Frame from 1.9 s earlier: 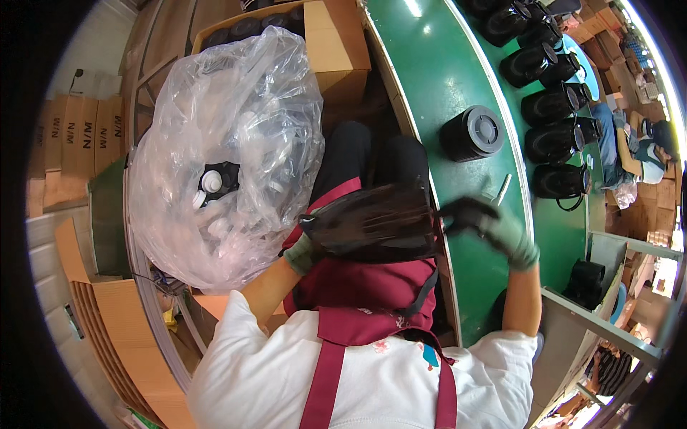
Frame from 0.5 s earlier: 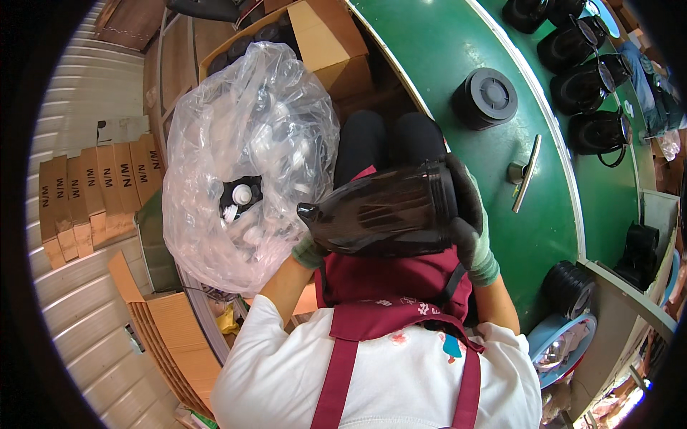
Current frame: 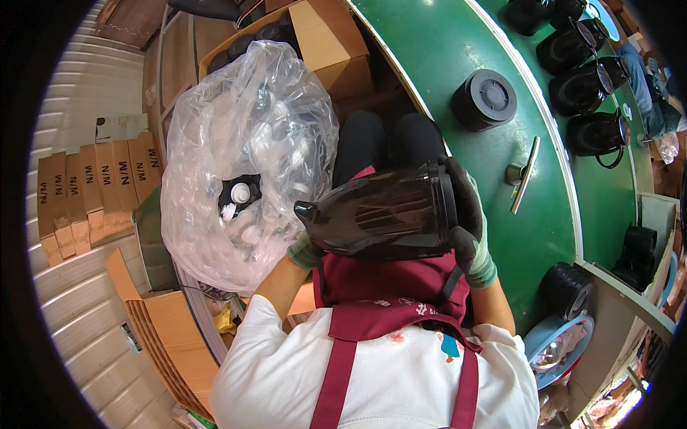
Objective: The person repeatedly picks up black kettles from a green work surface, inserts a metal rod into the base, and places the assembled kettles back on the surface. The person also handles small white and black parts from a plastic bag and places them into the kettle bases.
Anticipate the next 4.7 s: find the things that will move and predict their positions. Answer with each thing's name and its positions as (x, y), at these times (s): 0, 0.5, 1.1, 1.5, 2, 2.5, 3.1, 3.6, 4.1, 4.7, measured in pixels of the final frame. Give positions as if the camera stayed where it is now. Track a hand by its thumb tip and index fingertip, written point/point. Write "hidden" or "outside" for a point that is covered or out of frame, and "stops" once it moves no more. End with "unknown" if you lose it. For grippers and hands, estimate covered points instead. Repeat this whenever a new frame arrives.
glossy black kettle: (379, 213) (389, 217) (384, 224) (395, 219) (403, 223) (402, 235) (384, 225) (400, 223) (437, 234) (400, 205)
round black base cap: (451, 206) (461, 210) (463, 220) (472, 208) (474, 218) hidden hidden hidden hidden (401, 192)
left hand: (358, 217)/(365, 191) (351, 215)/(351, 185) (355, 214)/(363, 189) (360, 206)/(365, 176) (368, 207)/(378, 185) (370, 223)/(389, 201) (354, 215)/(366, 189) (372, 229)/(383, 168) (415, 281)/(422, 245) (391, 232)/(385, 167)
right hand: (457, 237)/(451, 160) (458, 194)/(445, 166) (464, 219)/(464, 182) (486, 194)/(454, 166) (485, 207)/(458, 174) (452, 188)/(419, 200) (462, 193)/(429, 183) (461, 195)/(435, 176) (420, 227)/(412, 200) (445, 183)/(457, 155)

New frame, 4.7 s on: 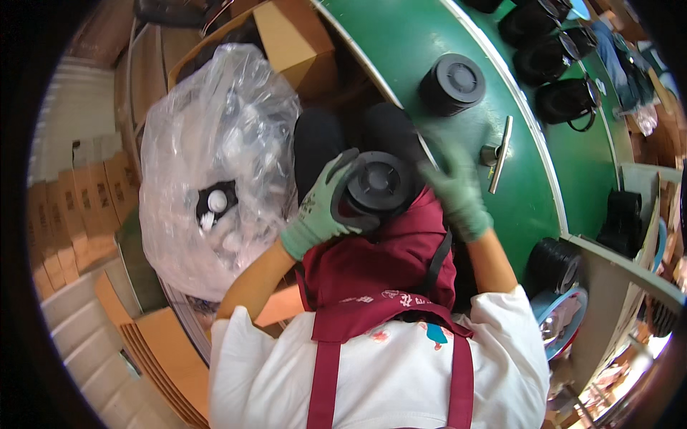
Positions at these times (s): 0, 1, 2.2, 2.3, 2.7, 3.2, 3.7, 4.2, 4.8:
metal T-handle wrench: (498, 156) (391, 126) (368, 155) (370, 157) (405, 166) (322, 174) (352, 159) (386, 149) (519, 171)
left hand: (371, 224)/(361, 158) (385, 155)/(372, 128) (352, 129)/(357, 124) (366, 108)/(375, 110) (386, 104)/(393, 63) (336, 180)/(329, 184) (341, 174)/(345, 151) (306, 168)/(297, 122) (230, 190)/(223, 180)
right hand: (424, 170)/(433, 142) (404, 128)/(380, 113) (422, 136)/(402, 128) (389, 206)/(376, 187) (395, 108)/(394, 84) (299, 139)/(296, 136) (351, 136)/(357, 135) (444, 162)/(444, 139) (456, 186)/(488, 154)

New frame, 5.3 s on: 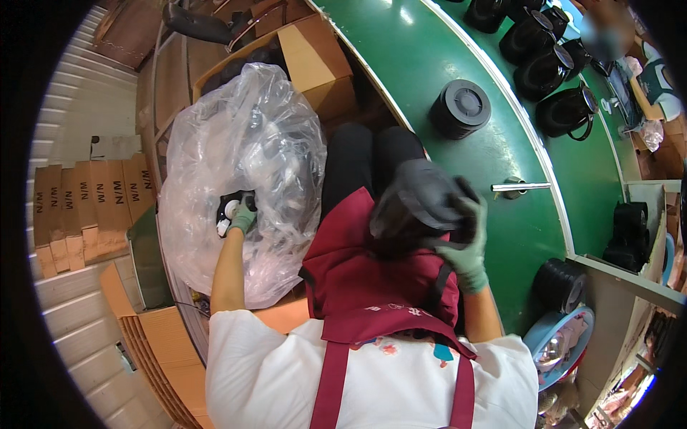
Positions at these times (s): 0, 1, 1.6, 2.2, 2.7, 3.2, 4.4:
glossy black kettle: (413, 212) (430, 195) (425, 188) (437, 189) (471, 207) (502, 260) (583, 150)
round black base cap: (432, 193) hidden hidden hidden (542, 217) hidden hidden
black and white kettle lid: (236, 208) (384, 207) (357, 201) (369, 206) (366, 180) (477, 248) (608, 143)
left hand: (251, 203)/(246, 195) (390, 247)/(382, 165) (387, 236)/(387, 161) (392, 243)/(386, 158) (394, 197)/(382, 152) (438, 301)/(471, 240) (461, 211)/(472, 172)
right hand: (426, 243)/(452, 196) (474, 214)/(459, 191) (467, 208)/(453, 184) (451, 208)/(447, 188) (522, 219)/(488, 178) (453, 250)/(440, 225) (586, 182)/(602, 187)

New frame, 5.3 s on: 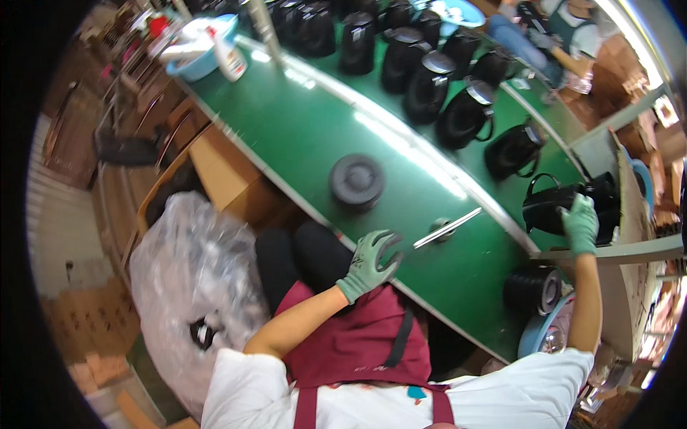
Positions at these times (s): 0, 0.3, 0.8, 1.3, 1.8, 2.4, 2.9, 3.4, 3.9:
glossy black kettle: (556, 209) (425, 295) (308, 317) (282, 314) (286, 329) (288, 338) (288, 337) (292, 331) (292, 337)
round black base cap: (356, 179) (356, 179) (356, 179) (347, 171) (320, 308) (317, 318) (325, 311) (335, 307) (347, 310)
round black base cap: hidden hidden hidden (343, 178) (264, 223) hidden hidden hidden hidden
left hand: (394, 257)/(394, 236) (372, 317)/(373, 285) (300, 323)/(304, 300) (281, 326)/(291, 305) (272, 328)/(286, 310) (270, 330)/(292, 316) (251, 338)/(273, 323) (256, 332)/(272, 313) (247, 340)/(253, 318)
right hand: (557, 203)/(571, 190) (476, 271)/(479, 252) (355, 303)/(340, 286) (341, 191)/(341, 146) (330, 347)/(314, 275) (332, 361)/(306, 290) (338, 329)/(322, 276) (333, 305)/(322, 261) (336, 295)/(320, 270)

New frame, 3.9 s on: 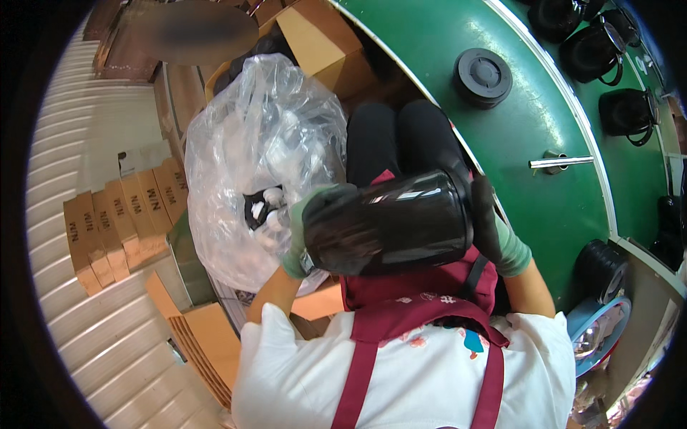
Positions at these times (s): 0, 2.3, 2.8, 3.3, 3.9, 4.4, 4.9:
glossy black kettle: (389, 223) (398, 209) (412, 210) stops
metal T-handle wrench: (558, 163) (568, 156) (386, 155) (411, 158) (397, 162) (379, 160) (368, 164)
round black base cap: (467, 209) (396, 181) (405, 185) stops
left hand: (323, 214)/(339, 188) (397, 227)/(373, 161) (361, 187)/(327, 168) (401, 168)/(386, 147) (382, 170)/(382, 151) (375, 98)/(375, 83) (363, 173)/(365, 157)
right hand: (461, 186)/(445, 152) (569, 169)/(567, 171) (407, 155)/(423, 152) (428, 120)/(424, 113) (437, 87)/(421, 116) (364, 201)/(356, 187) (350, 142)/(337, 134)

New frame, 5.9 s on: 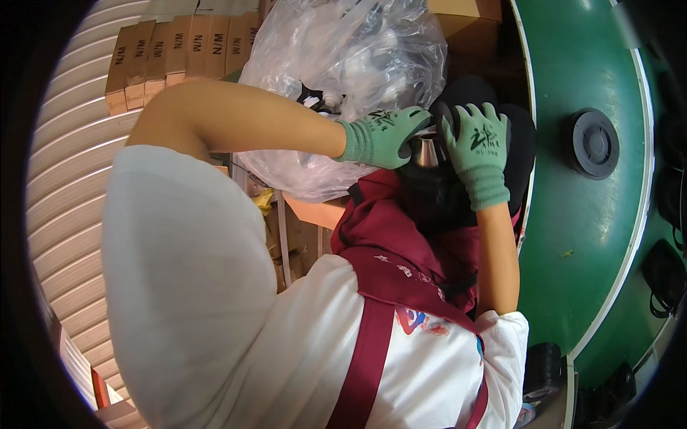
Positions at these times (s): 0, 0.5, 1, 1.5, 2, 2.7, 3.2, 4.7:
glossy black kettle: (438, 202) (438, 202) (429, 176) (485, 192) (573, 238) (561, 234) (545, 222) (541, 198)
metal T-handle wrench: (427, 142) (466, 160) (610, 258) (599, 265) stops
black and white kettle lid: hidden hidden hidden hidden (335, 108) (587, 275) (580, 265) (572, 273)
left hand: (408, 150)/(421, 129) (449, 160)/(466, 106) (424, 203)/(419, 146) (376, 122)/(380, 114) (348, 131)/(354, 112) (554, 291)/(617, 261) (555, 264)/(607, 256) (545, 262)/(574, 278)
right hand: (440, 116)/(456, 118) (514, 178)/(526, 161) (597, 273)/(605, 279) (499, 250)/(524, 233) (555, 278)/(569, 273) (534, 242)/(540, 252) (526, 233)/(536, 244) (536, 244)/(545, 242)

